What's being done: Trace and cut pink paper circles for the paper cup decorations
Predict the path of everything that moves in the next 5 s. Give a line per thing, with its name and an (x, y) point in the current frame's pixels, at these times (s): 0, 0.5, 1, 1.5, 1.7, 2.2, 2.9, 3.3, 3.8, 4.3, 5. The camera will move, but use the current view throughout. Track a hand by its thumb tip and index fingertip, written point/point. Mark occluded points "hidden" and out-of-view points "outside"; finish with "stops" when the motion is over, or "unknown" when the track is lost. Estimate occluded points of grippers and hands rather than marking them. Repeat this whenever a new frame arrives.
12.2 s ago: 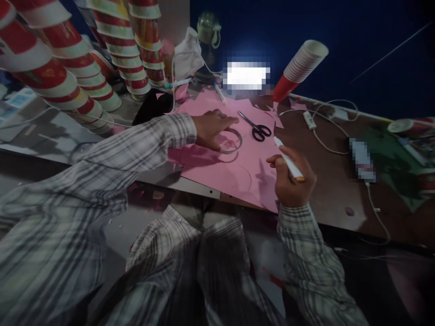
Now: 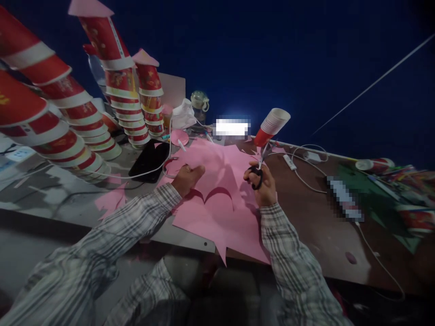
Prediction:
black-handled scissors: (259, 169) (226, 195) (223, 187) (227, 177) stops
pink paper sheet with curved cutouts: (215, 172) (204, 154) (207, 157) (210, 160) (211, 156) stops
left hand: (209, 167)/(195, 179) (193, 151)/(186, 164) unknown
right hand: (248, 174)/(249, 165) (230, 209)/(219, 199) (225, 197)/(217, 192) (227, 187)/(220, 182) (229, 186)/(220, 180) (221, 186)/(219, 187) (221, 184)/(220, 186) stops

